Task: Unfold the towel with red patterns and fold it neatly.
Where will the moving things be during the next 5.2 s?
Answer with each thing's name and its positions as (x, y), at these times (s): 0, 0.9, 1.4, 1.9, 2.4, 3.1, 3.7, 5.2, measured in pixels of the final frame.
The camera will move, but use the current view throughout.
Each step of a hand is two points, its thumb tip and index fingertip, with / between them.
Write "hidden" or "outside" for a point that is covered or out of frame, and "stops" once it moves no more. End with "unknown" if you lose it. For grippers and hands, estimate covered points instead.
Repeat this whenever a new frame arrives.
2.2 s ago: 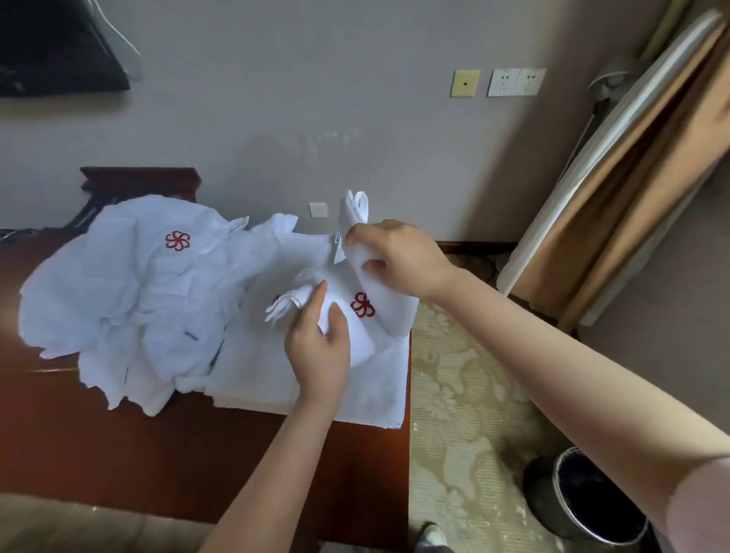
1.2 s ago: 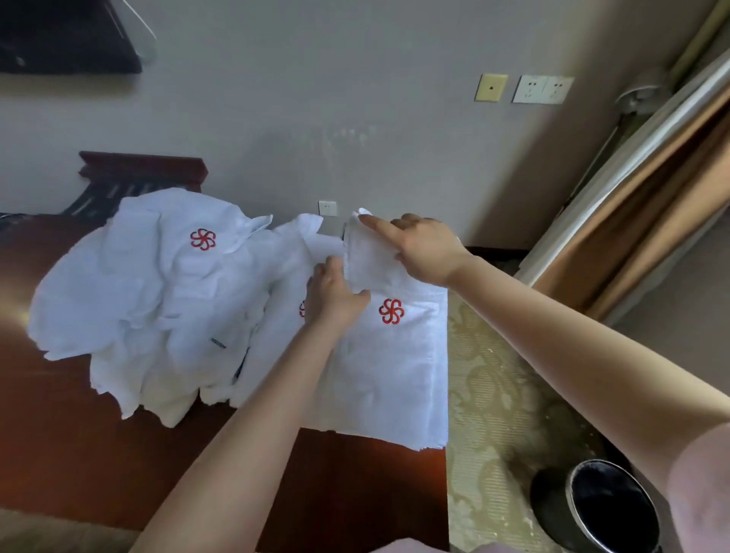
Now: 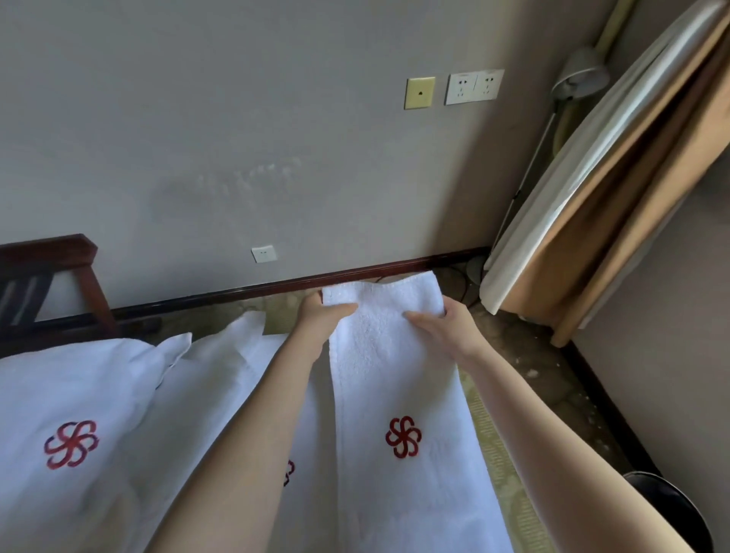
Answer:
folded white towel with red flower: (405, 439) (407, 460) (416, 464) (414, 455) (414, 447) (417, 450) (414, 423) (414, 423)
left hand: (358, 303)/(347, 293) (355, 381)/(342, 389) (365, 422)/(352, 432) (384, 500)/(371, 488) outside/(348, 540) outside/(382, 528) (329, 503)/(341, 511) outside
right hand: (405, 313)/(412, 310) (430, 373)/(455, 362) (450, 409)/(467, 399) (456, 488)/(484, 459) (488, 543)/(507, 507) outside/(502, 500) (384, 528)/(384, 497) outside/(126, 551)

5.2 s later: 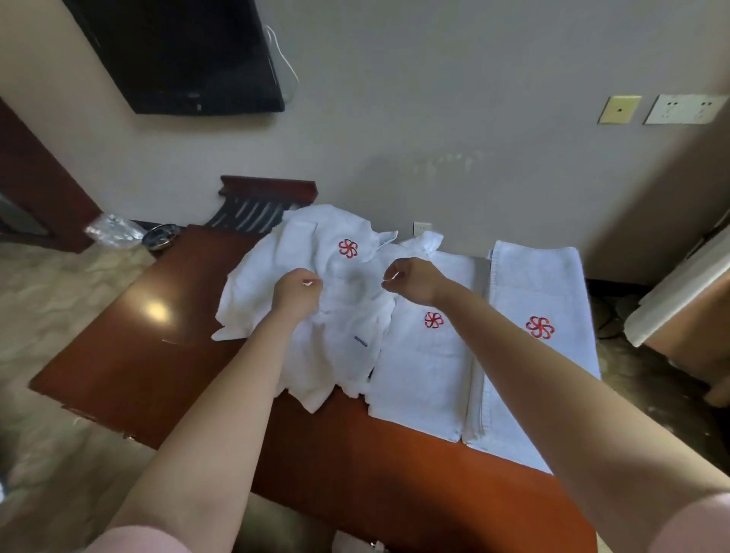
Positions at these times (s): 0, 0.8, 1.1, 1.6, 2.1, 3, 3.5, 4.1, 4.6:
white hand towel with red flower: (325, 271) (301, 269) (257, 229) (107, 157) (79, 189) (155, 320) (139, 301) (135, 292) (180, 270)
left hand: (315, 282)/(317, 286) (275, 208)/(274, 222) (223, 152)/(222, 165) (39, 86)/(53, 85) (29, 132)/(26, 142) (129, 296)/(121, 297) (135, 254)/(141, 258) (118, 234)/(115, 225) (162, 183)/(166, 182)
right hand: (381, 284)/(385, 280) (332, 244)/(335, 247) (272, 148)/(275, 162) (64, 84)/(71, 96) (57, 132)/(62, 140) (178, 277)/(185, 278) (148, 231)/(142, 233) (134, 243)/(147, 237) (202, 201)/(211, 201)

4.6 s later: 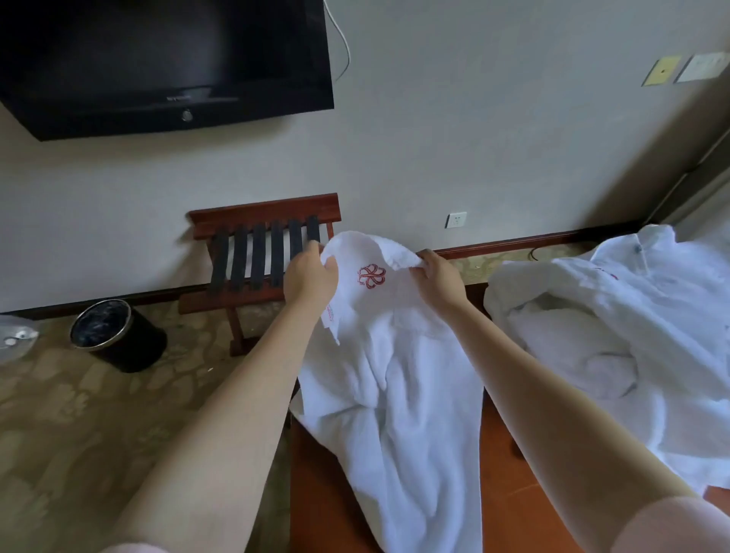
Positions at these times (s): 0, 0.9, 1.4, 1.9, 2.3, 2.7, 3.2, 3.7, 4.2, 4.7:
white hand towel with red flower: (394, 382) (386, 394) (370, 405) (370, 424) (370, 434) (383, 440) (396, 443) (364, 494) (382, 516) (391, 530)
left hand: (328, 256)/(320, 251) (333, 408)/(306, 398) (296, 366)/(293, 367) (335, 470)/(292, 449) (333, 539)/(325, 526) outside outside/(375, 552) outside outside outside
right hand: (413, 267)/(414, 262) (350, 503)/(349, 437) (401, 420)/(402, 424) (398, 481)/(403, 457) (420, 541)/(430, 526) outside/(436, 534) outside/(460, 546) outside outside outside

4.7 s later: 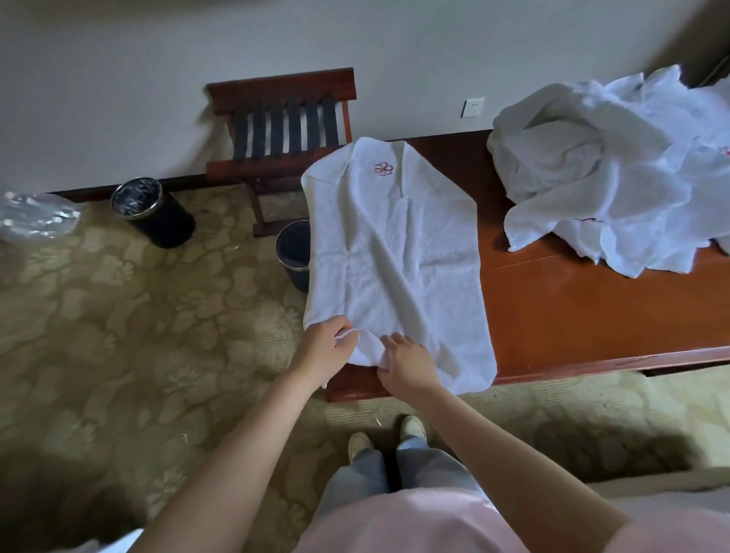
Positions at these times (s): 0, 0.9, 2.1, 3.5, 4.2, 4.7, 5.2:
white hand towel with red flower: (394, 265) (399, 283) (402, 232) (396, 218) (397, 226) stops
left hand: (352, 334)/(344, 344) (323, 407)/(331, 398) (314, 203)/(320, 203) (313, 149)/(313, 143) (388, 191)/(366, 165) (387, 184)/(365, 162) (345, 208)/(336, 212)
right hand: (382, 364)/(381, 348) (498, 382)/(485, 377) (480, 194)/(472, 199) (457, 138)/(457, 139) (424, 171)/(436, 156) (429, 154)/(436, 138) (428, 196)/(432, 202)

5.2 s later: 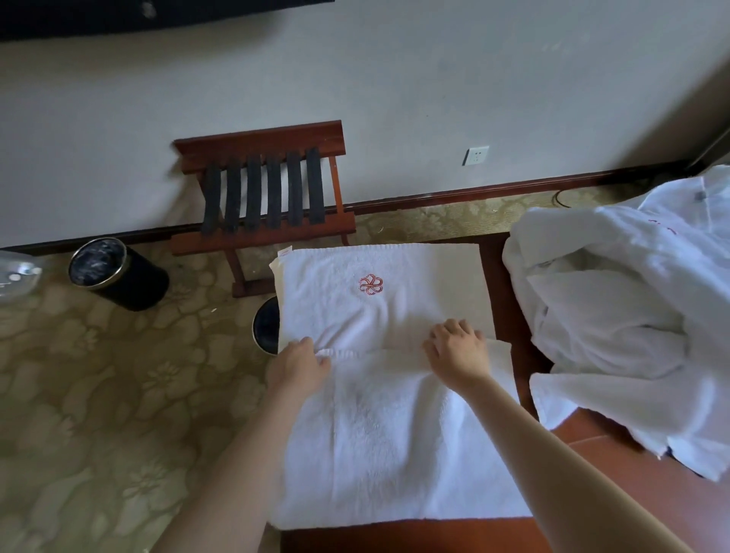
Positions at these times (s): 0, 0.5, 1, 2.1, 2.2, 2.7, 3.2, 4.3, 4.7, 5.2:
white hand towel with red flower: (394, 382) (392, 392) (387, 399) (377, 336) (377, 330) (378, 329) (379, 331) (383, 333) (382, 342) (393, 384)
left hand: (323, 352)/(310, 357) (288, 374)/(297, 379) (254, 313)/(259, 325) (295, 260)/(289, 252) (295, 258)/(292, 252) (324, 249)/(320, 234) (333, 251)/(327, 240) (284, 404)/(271, 403) (267, 409)/(272, 397) (286, 484)/(279, 469)
right hand: (431, 338)/(435, 339) (448, 360)/(458, 362) (469, 309)/(480, 322) (436, 250)/(440, 255) (441, 242)/(444, 250) (408, 246)/(415, 230) (398, 243)/(406, 230) (410, 426)/(400, 401) (444, 433)/(417, 414) (469, 471)/(445, 458)

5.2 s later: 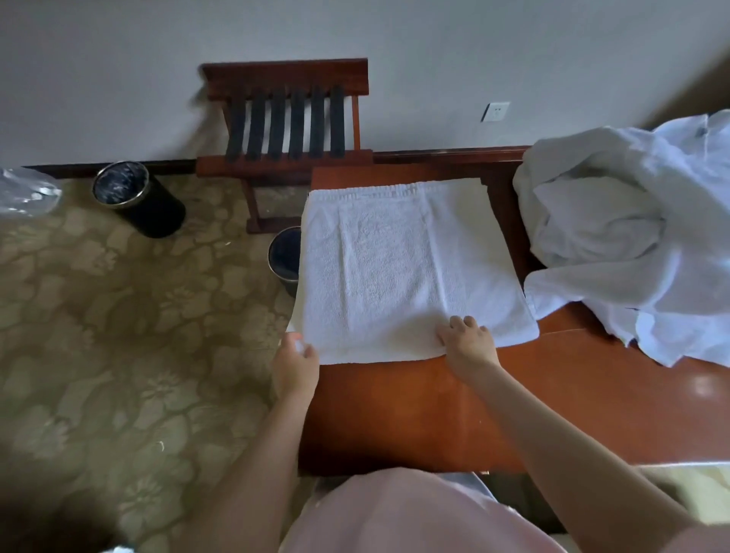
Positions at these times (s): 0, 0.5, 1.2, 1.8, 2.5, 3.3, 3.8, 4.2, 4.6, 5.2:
left hand: (307, 345)/(301, 337) (322, 310)/(309, 294) (393, 276)/(390, 233) (364, 212)/(357, 203) (334, 204)/(333, 207) (305, 194)/(311, 204) (312, 194)/(316, 199) (311, 194)/(318, 202) (302, 191)/(308, 207) (308, 179)/(311, 189)
right hand: (463, 344)/(443, 337) (444, 307)/(436, 304) (443, 255)/(449, 229) (423, 208)/(427, 191) (408, 203)/(412, 197) (465, 202)/(462, 189) (472, 192)/(468, 191) (496, 179)/(495, 187) (514, 172)/(508, 176) (482, 170)/(480, 176)

